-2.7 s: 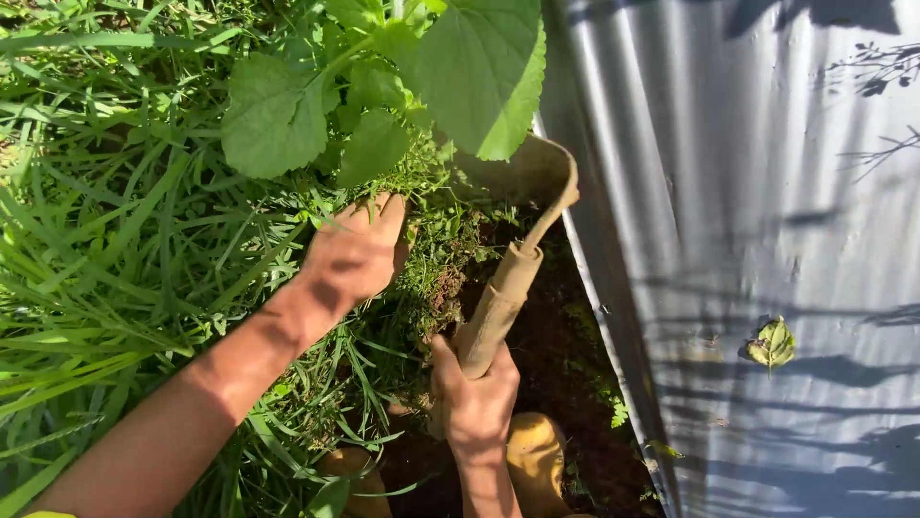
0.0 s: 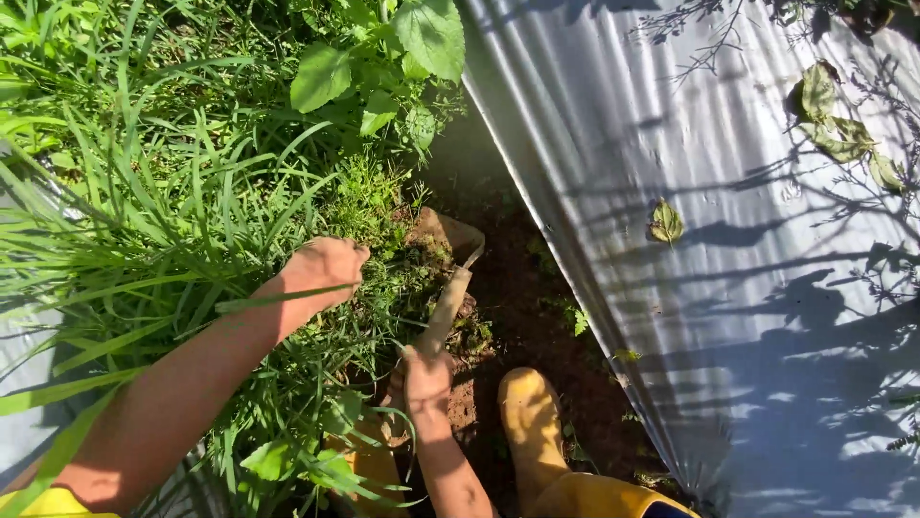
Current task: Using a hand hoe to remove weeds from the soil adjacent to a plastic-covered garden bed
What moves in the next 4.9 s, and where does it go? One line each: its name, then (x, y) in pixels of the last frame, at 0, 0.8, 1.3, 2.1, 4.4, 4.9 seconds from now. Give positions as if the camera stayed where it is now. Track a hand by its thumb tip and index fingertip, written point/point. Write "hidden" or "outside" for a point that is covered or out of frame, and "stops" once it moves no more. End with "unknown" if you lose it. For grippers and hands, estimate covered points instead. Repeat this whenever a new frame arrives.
hand hoe with wooden handle: (450, 299) (522, 235) (471, 262) (465, 275) (379, 370) (435, 327)
left hand: (346, 273)/(347, 272) (346, 269)/(339, 281) (341, 269)/(334, 270) (336, 275)/(324, 276) (353, 305)/(364, 296) (346, 312)/(362, 297)
right hand: (402, 349)/(393, 343) (457, 299)/(464, 297) (436, 324)/(444, 326) (435, 338)/(443, 338) (312, 484)/(279, 460) (395, 382)/(375, 390)

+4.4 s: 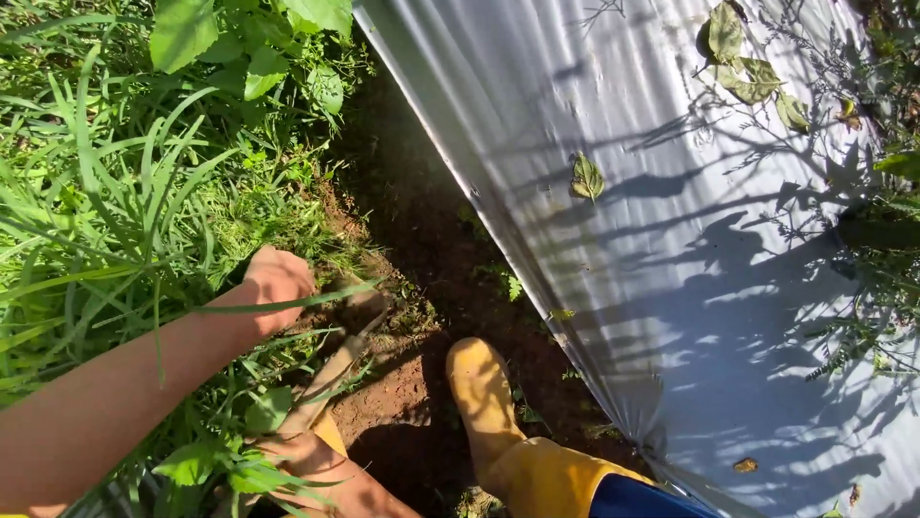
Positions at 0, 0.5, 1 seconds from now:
hand hoe with wooden handle: (342, 360) (393, 312) (417, 326)
right hand: (280, 482)/(242, 463) (355, 373)/(334, 382) (373, 377)/(362, 383)

